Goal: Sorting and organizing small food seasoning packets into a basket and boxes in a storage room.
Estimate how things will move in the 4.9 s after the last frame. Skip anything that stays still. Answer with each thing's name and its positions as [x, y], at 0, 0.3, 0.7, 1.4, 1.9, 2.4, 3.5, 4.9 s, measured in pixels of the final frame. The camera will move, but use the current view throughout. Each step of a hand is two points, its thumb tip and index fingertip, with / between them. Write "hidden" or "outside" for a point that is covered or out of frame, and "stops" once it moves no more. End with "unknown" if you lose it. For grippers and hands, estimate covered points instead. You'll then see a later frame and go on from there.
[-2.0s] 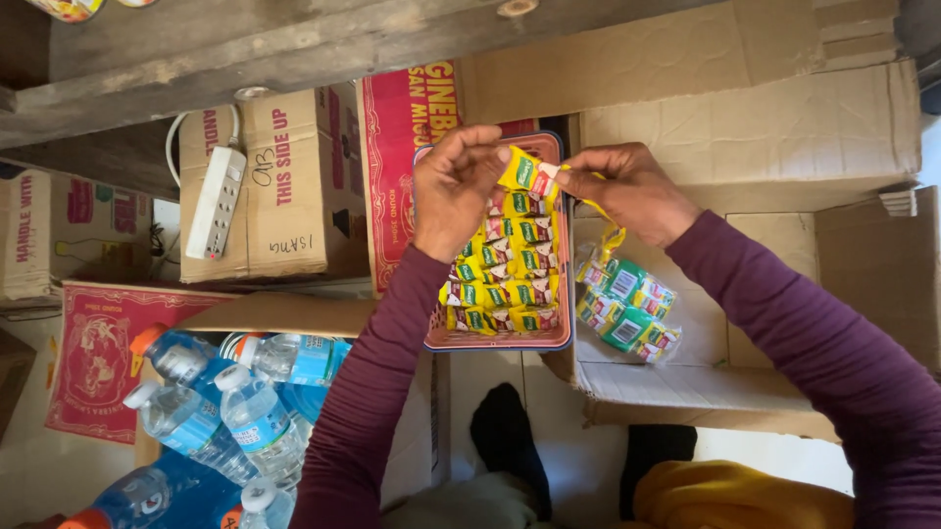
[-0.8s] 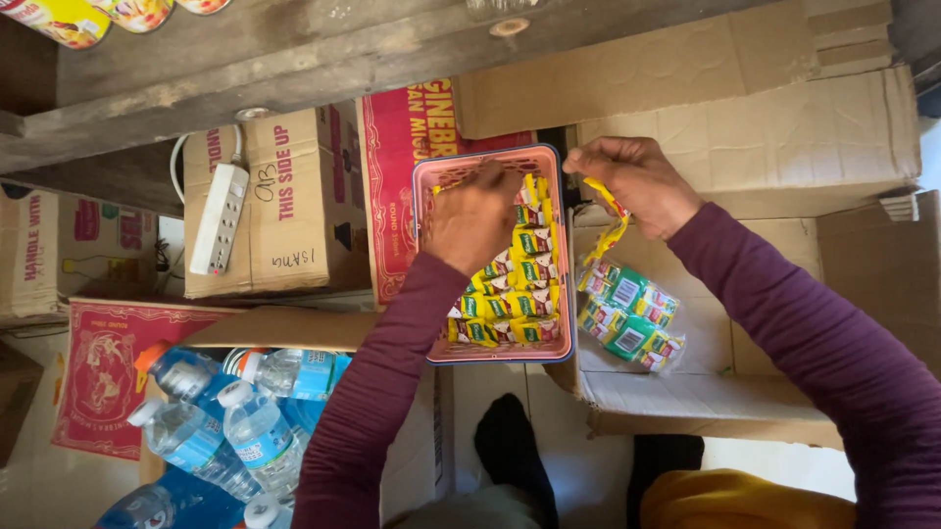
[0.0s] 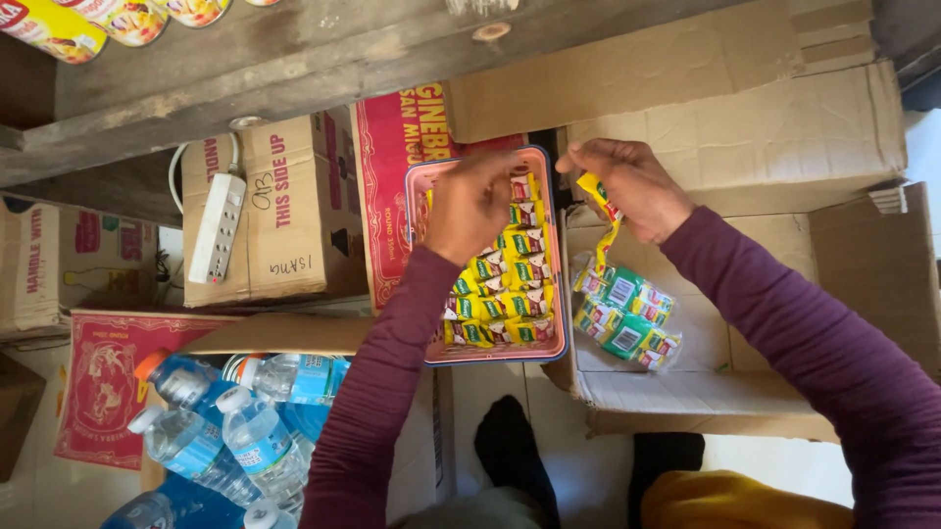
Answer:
yellow seasoning packet: [594, 190] [558, 204] [511, 220] [506, 262] [503, 268] [499, 265] [479, 226] hidden
yellow seasoning packet: [607, 235] [575, 235] [554, 246] [553, 268] [549, 270] [546, 262] [595, 207] [540, 213]
yellow seasoning packet: [593, 276] [576, 260] [570, 268] hidden hidden hidden [628, 252] [593, 252]
left hand: [501, 178]/[519, 155] [558, 207]/[553, 169] [489, 199]/[489, 176] [520, 267]/[519, 254] [519, 273]/[514, 269] [523, 283]/[515, 273] [483, 226]/[483, 222] [536, 225]/[540, 193]
right hand: [575, 152]/[564, 171] [567, 128]/[519, 160] [540, 227]/[507, 209] [538, 280]/[546, 276] [533, 273]/[532, 263] [534, 272]/[533, 265] [581, 214]/[580, 219] [553, 240]/[536, 178]

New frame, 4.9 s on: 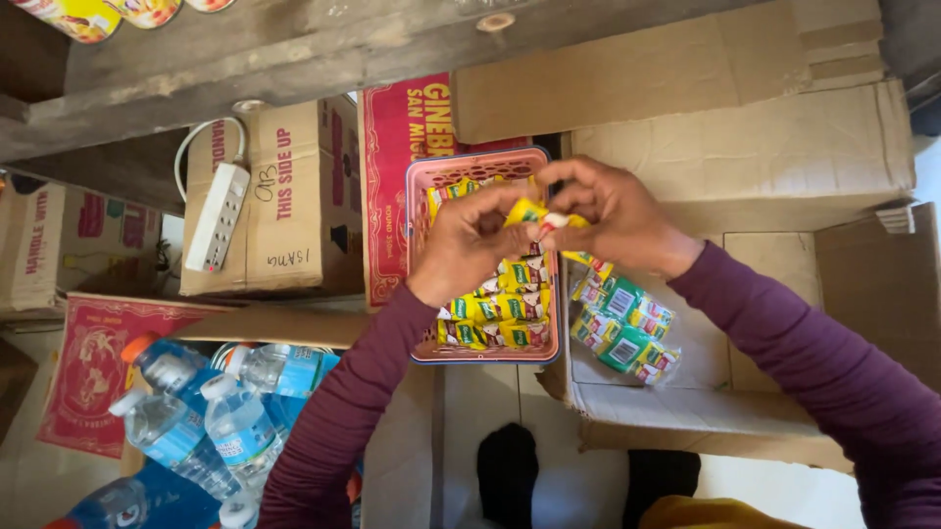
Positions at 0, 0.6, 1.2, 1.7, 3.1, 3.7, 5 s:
yellow seasoning packet: [538, 219] [514, 248] [509, 255] [506, 271] [513, 224] hidden hidden
yellow seasoning packet: [588, 260] [560, 248] [548, 261] [560, 269] [556, 226] [560, 215] [534, 247]
left hand: [534, 229]/[540, 199] [523, 271]/[524, 229] [519, 252]/[519, 251] [525, 291]/[526, 273] [526, 237]/[508, 215] [523, 285]/[530, 276] [498, 256]/[510, 253]
right hand: [550, 246]/[537, 185] [542, 262]/[536, 261] [539, 253]/[537, 256] [545, 282]/[537, 272] [565, 228]/[558, 200] [570, 218]/[566, 200] [572, 224]/[568, 208]

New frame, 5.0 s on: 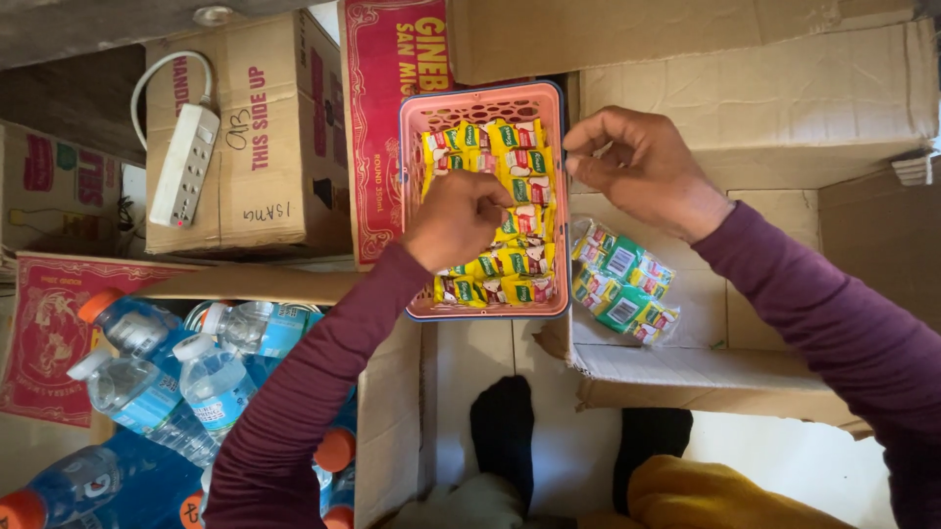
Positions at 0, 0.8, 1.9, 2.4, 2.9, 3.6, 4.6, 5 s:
clear bag of seasoning packets with green band: [626, 262] [626, 262] [638, 246] [678, 338] [681, 315] [697, 286] [695, 273] [689, 260]
left hand: [493, 210]/[506, 207] [507, 219]/[498, 203] [615, 231]/[617, 212] [668, 276]/[670, 264] [703, 281]/[686, 284] [701, 302]/[705, 278] [716, 328]/[717, 316] [708, 318]/[709, 306]
right hand: [574, 172]/[569, 153] [635, 250]/[629, 241] [637, 290]/[625, 250] [690, 285]/[677, 281] [696, 310]/[701, 307] [736, 269]/[726, 282] [725, 273]/[720, 275] [751, 272]/[730, 275]

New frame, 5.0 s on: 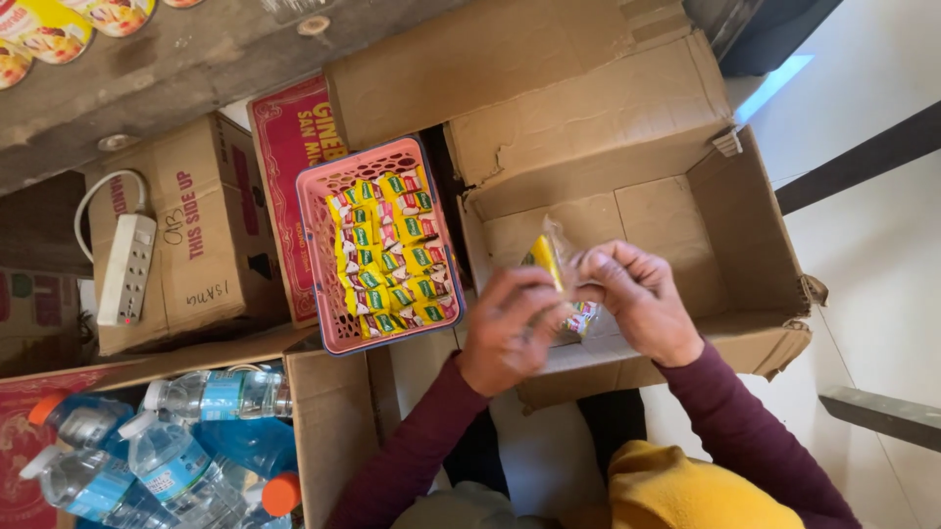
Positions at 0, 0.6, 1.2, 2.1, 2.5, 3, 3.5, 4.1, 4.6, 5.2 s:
clear bag of seasoning packets with green band: [551, 264] [567, 290] [552, 324] [539, 292] [546, 316] [576, 317] [573, 319] [565, 314] [559, 310] [546, 316]
left hand: [564, 308]/[557, 297] [532, 295]/[522, 238] [520, 284]/[532, 285] [497, 275]/[503, 282] [516, 281]/[508, 249] [562, 298]/[569, 301] [557, 300]/[568, 299] [580, 316]/[571, 297] [581, 320]/[558, 284] [539, 312]/[554, 279]
right hand: [600, 263]/[587, 270] [605, 288]/[598, 293] [558, 297]/[582, 278] [580, 275]/[592, 265] [565, 287]/[551, 281] [603, 266]/[583, 269] [606, 275]/[597, 276] [583, 287]/[598, 257] [585, 291]/[589, 290] [593, 288]/[592, 266]

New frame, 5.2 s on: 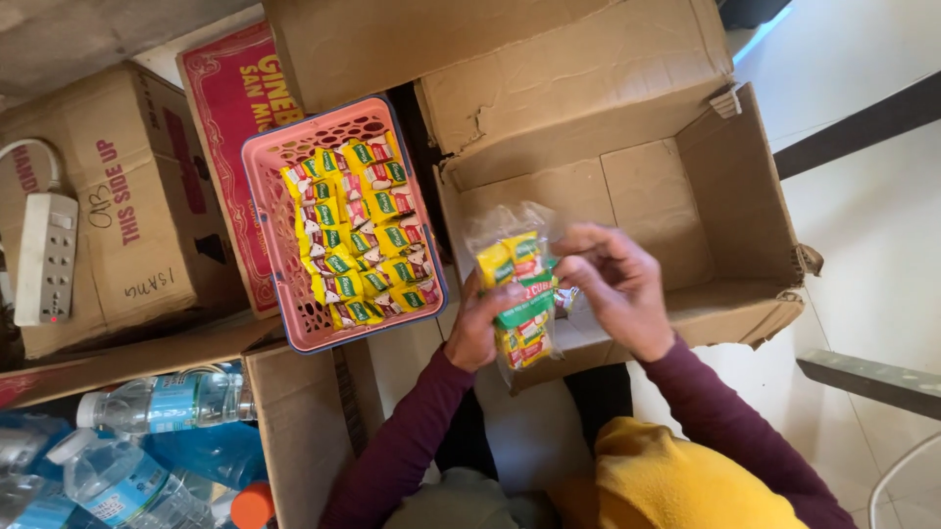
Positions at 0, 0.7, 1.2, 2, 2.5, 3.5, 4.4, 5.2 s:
clear bag of seasoning packets with green band: [520, 294] [511, 288] [536, 284] [541, 310] [538, 318] [546, 321] [541, 304] [545, 276]
left hand: [513, 291]/[528, 254] [504, 280]/[510, 235] [553, 311]/[531, 246] [569, 321]/[560, 311] [535, 309]/[532, 326] [525, 317]/[519, 337] [528, 294]/[532, 278] [548, 311]/[540, 308]
right hand: [570, 263]/[568, 239] [565, 265]/[565, 264] [558, 267]/[553, 281] [558, 303]/[557, 320] [550, 315]/[549, 325] [580, 300]/[580, 321] [545, 313]/[550, 332] [571, 278]/[583, 287]

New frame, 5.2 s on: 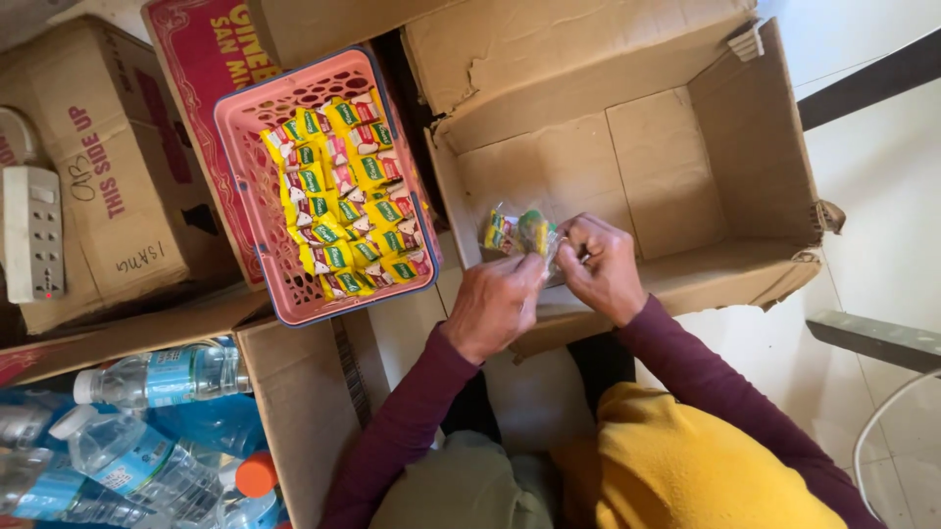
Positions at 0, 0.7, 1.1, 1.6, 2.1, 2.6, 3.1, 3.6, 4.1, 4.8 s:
clear bag of seasoning packets with green band: [538, 242] [566, 252] [554, 312] [511, 286] [504, 257] [476, 267] [469, 251] [469, 233] [489, 226] [428, 214]
left hand: [542, 279]/[533, 276] [530, 271]/[521, 198] [515, 265]/[516, 258] [493, 286]/[494, 274] [485, 269]/[484, 266] [435, 225]/[437, 223] [415, 214]/[412, 235] [467, 249]/[441, 217] [460, 222]/[459, 211] [386, 187]/[397, 191]
right hand: [565, 244]/[578, 253] [601, 220]/[615, 202] [646, 193]/[670, 190] [512, 273]/[530, 248] [527, 230]/[535, 230] [530, 243]/[521, 255] [516, 213]/[527, 238] [493, 203]/[510, 223] [456, 263]/[526, 131] [490, 282]/[500, 148]

